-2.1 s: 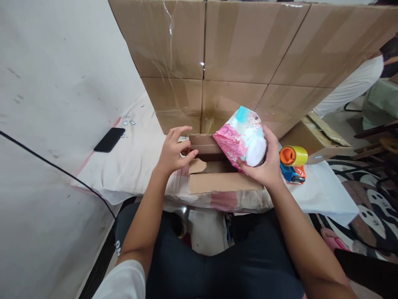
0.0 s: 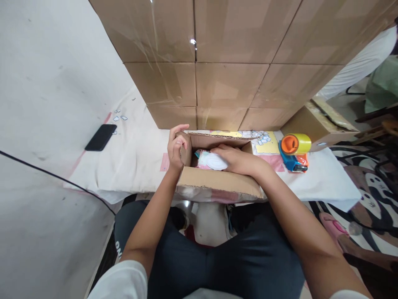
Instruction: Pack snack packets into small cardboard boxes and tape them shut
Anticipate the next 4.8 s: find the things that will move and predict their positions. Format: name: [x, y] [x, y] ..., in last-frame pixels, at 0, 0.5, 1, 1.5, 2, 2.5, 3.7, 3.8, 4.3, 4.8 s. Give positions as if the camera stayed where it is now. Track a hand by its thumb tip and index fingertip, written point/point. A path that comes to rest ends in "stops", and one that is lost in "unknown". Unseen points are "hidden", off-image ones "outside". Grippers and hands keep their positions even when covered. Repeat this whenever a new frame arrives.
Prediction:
pink and white snack packet: [210, 161] [221, 161] [221, 161] [221, 161] [221, 161] [221, 161] hidden hidden hidden hidden
small oblong cardboard box: hidden [219, 164] [219, 159] [218, 162] [220, 163] [218, 164] [218, 158] [218, 158] [220, 157] [220, 154]
right hand: [220, 171]/[209, 155] [242, 135]/[234, 130] [256, 133]/[254, 123] [253, 135]/[245, 132] [282, 165]/[261, 138] [251, 164]/[245, 134] [249, 157]/[243, 137] [248, 158]/[243, 137] [248, 150]/[245, 133] [298, 142]/[306, 141]

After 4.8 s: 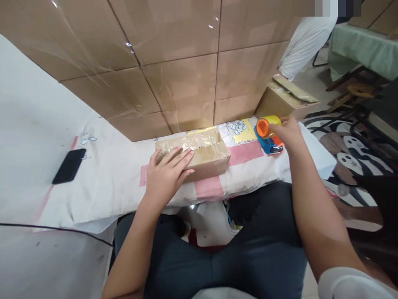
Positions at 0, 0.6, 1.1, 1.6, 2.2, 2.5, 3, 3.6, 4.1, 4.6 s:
small oblong cardboard box: [192, 155] [178, 153] stops
blue and orange tape dispenser with yellow roll: [269, 135] [260, 137] [239, 163] [246, 166] [243, 163] [241, 158] [245, 144] [252, 147] [251, 146] [253, 153]
left hand: [193, 170]/[196, 155] [175, 165]/[180, 154] [242, 197]/[230, 171] [238, 190]/[238, 176] [224, 178]/[220, 166] [229, 177]/[215, 170] [236, 184]/[220, 182] [240, 184]/[232, 189] [238, 182]/[239, 187] [239, 184]/[241, 188]
right hand: [268, 125]/[276, 121] [249, 125]/[250, 126] [231, 140]/[231, 156] [236, 138]/[232, 155] [238, 142]/[230, 158] [241, 137]/[239, 156] [260, 120]/[254, 134] [263, 124]/[265, 144] [259, 123]/[264, 141] [242, 130]/[246, 141]

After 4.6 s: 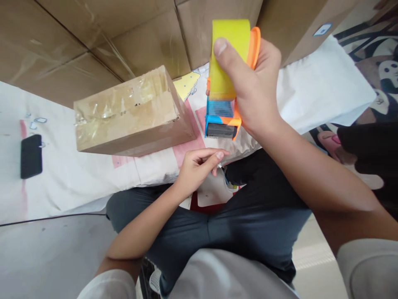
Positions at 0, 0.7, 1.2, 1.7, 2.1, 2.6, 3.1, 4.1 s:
blue and orange tape dispenser with yellow roll: [229, 78] [233, 62] [225, 81] [226, 86] [227, 91] [234, 79] stops
left hand: [225, 152]/[230, 155] [209, 152]/[220, 157] [217, 147]/[224, 151] [218, 151]/[223, 157] [225, 153]/[225, 148] [229, 152]/[230, 145] [223, 148]/[226, 139] [214, 145]/[210, 131]
right hand: [217, 40]/[229, 69] [226, 38]/[229, 41] [228, 33]/[236, 60] unknown

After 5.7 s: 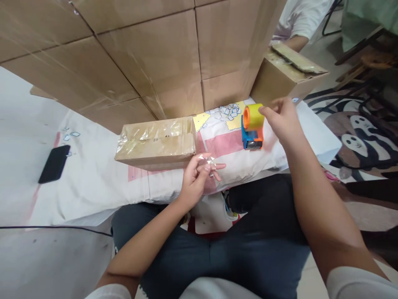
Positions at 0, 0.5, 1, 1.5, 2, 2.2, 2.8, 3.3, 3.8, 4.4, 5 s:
strip of clear tape: [209, 167] [194, 162] [170, 154] [179, 157] [171, 160] [161, 136] [163, 134] stops
left hand: [211, 165]/[210, 158] [190, 163]/[188, 150] [157, 162]/[164, 149] [174, 173]/[181, 156] [164, 173]/[165, 156] [138, 166]/[126, 147] [163, 162]/[159, 145] stops

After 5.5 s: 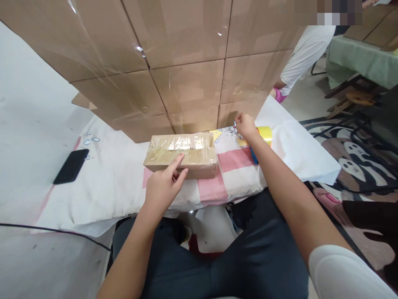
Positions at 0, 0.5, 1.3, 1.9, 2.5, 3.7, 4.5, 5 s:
small oblong cardboard box: [182, 154] [181, 152] [184, 148] [185, 148] [185, 148] [184, 148] [183, 147] [226, 116]
small blue-edged white sticker: [236, 125] [216, 155] [215, 153] [214, 154] [213, 154] [213, 153] hidden hidden
right hand: [237, 123]/[233, 123] [212, 155]/[217, 153] [212, 154]/[216, 152] [218, 160]/[211, 150] [218, 165]/[209, 155] [215, 154]/[213, 155] [211, 175]/[211, 131] [258, 160]/[286, 102]

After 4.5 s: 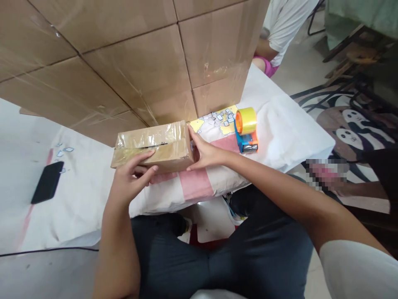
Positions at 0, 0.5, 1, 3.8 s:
small oblong cardboard box: [154, 147] [181, 104] [299, 99] hidden
left hand: [156, 167]/[154, 153] [149, 168]/[143, 156] [164, 169]/[166, 172] [78, 124]/[74, 120]
right hand: [189, 173]/[184, 122] [226, 156]/[257, 73] [282, 119]/[351, 98] unknown

